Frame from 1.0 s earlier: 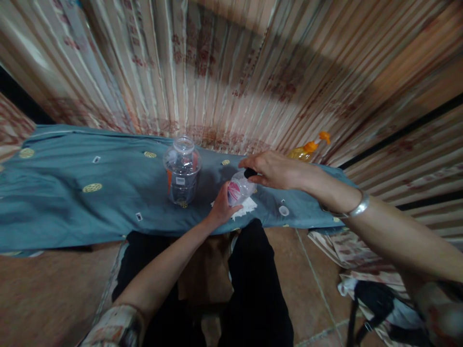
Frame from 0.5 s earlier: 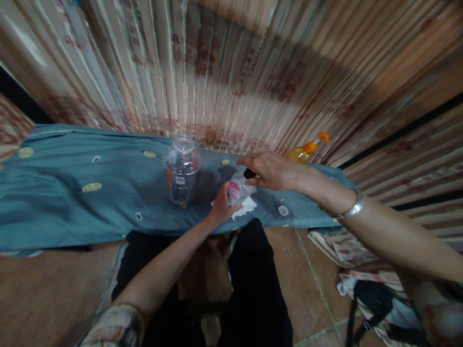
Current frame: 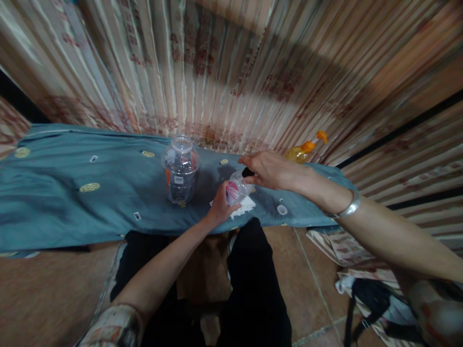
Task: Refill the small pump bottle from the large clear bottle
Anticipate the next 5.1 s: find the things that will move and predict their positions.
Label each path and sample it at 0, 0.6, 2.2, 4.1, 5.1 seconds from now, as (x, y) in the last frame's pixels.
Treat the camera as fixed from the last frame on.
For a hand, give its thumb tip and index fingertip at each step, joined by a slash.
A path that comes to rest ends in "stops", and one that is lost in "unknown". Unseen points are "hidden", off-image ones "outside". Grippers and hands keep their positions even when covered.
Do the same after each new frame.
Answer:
small clear bottle with pink label: (238, 188) (239, 188) (230, 188) (231, 190) (222, 192)
black bottle top: (247, 173) (246, 172) (237, 171) (238, 173) (223, 170)
white tissue: (244, 206) (244, 206) (245, 192) (241, 202) (225, 218)
left hand: (240, 206)/(229, 182) (241, 206)/(230, 182) (234, 207)/(224, 186) (235, 208)/(224, 182) (233, 204)/(219, 184)
right hand: (242, 177)/(244, 169) (241, 176)/(243, 173) (246, 187)/(248, 192) (234, 180)/(228, 188) (228, 196)/(220, 201)

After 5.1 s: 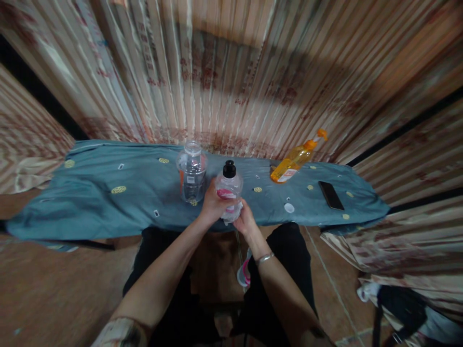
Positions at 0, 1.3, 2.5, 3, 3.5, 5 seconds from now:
small clear bottle with pink label: (229, 190) (234, 183) (238, 185) (242, 187) (244, 187) (245, 189)
black bottle top: (229, 170) (238, 165) (243, 168) (250, 170) stops
white tissue: (233, 213) (240, 201) (244, 181) (252, 183) (252, 186) (254, 174)
left hand: (240, 200)/(226, 182) (243, 190)/(229, 177) (231, 206)/(232, 182) (230, 200)/(233, 179) (235, 193)/(237, 176) (249, 199)/(241, 181)
right hand: (235, 194)/(228, 199) (235, 206)/(248, 187) (246, 187)/(250, 173) (246, 191)/(254, 175) (244, 192)/(251, 178) (261, 171)/(252, 170)

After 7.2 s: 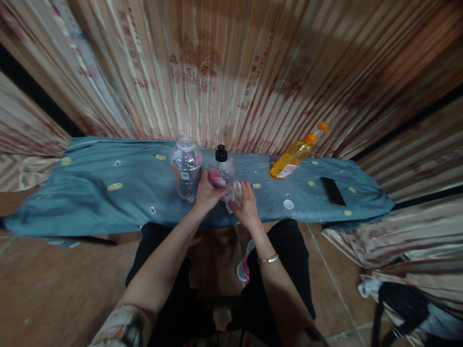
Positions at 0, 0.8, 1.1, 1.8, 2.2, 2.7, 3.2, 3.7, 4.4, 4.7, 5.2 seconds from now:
small clear bottle with pink label: (221, 173) (274, 176) (289, 176) (294, 177) (291, 180) stops
black bottle top: (221, 153) (286, 157) (304, 158) (313, 161) stops
white bottle cap: (289, 203) (289, 203) (289, 203) (289, 203) (289, 203) (284, 201) (203, 143) (179, 141) stops
left hand: (229, 187)/(216, 175) (257, 204)/(249, 179) (252, 207)/(246, 181) (238, 211)/(236, 189) (221, 203)/(217, 192) (189, 196)/(184, 200) (200, 184)/(169, 157) (200, 183)/(182, 162) stops
right hand: (229, 200)/(239, 181) (262, 186)/(273, 181) (277, 182)/(285, 180) (285, 189)/(290, 187) (290, 198)/(299, 191) (280, 202)/(283, 197) (209, 153)/(197, 133) (193, 148)/(178, 141) (187, 149)/(190, 144) (188, 151)/(189, 146) (194, 150)/(180, 150)

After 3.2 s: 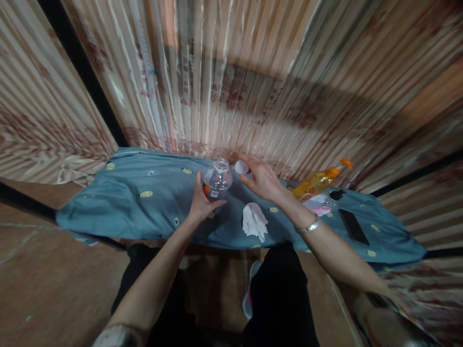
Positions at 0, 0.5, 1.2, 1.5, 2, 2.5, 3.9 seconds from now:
white bottle cap: (241, 167) (224, 164) (222, 164) (223, 164) (224, 166) (225, 162) (225, 167)
white tissue: (255, 221) (255, 221) (255, 221) (255, 221) (255, 221) (255, 221) (246, 214)
left hand: (226, 201)/(201, 172) (225, 201)/(212, 179) (225, 200)/(212, 179) (226, 200)/(212, 179) (226, 201)/(213, 179) (226, 201)/(212, 179) (229, 204)/(215, 183)
right hand: (242, 175)/(234, 157) (231, 170)/(218, 162) (223, 170)/(225, 165) (224, 172)/(224, 167) (230, 172)/(218, 170) (231, 169)/(220, 166) (240, 214)/(247, 199)

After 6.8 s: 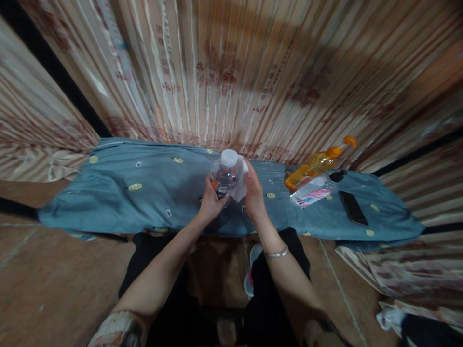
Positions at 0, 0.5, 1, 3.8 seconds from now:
white bottle cap: (229, 157) (231, 151) (238, 154) (218, 154)
white tissue: (239, 184) (239, 188) (237, 203) (237, 189)
left hand: (232, 195)/(216, 172) (228, 192)/(217, 172) (235, 195)/(224, 176) (231, 199)/(224, 180)
right hand: (245, 175)/(238, 163) (250, 181)/(240, 169) (247, 189)/(240, 180) (239, 185)/(237, 172)

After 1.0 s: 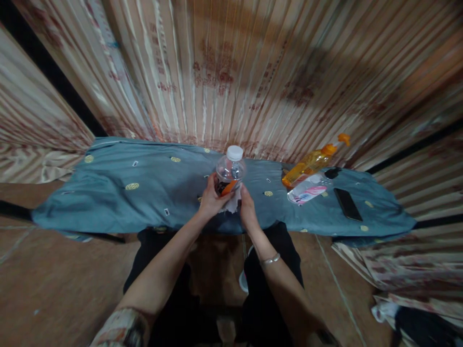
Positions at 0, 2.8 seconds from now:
white bottle cap: (234, 152) (214, 152)
white tissue: (234, 200) (234, 186)

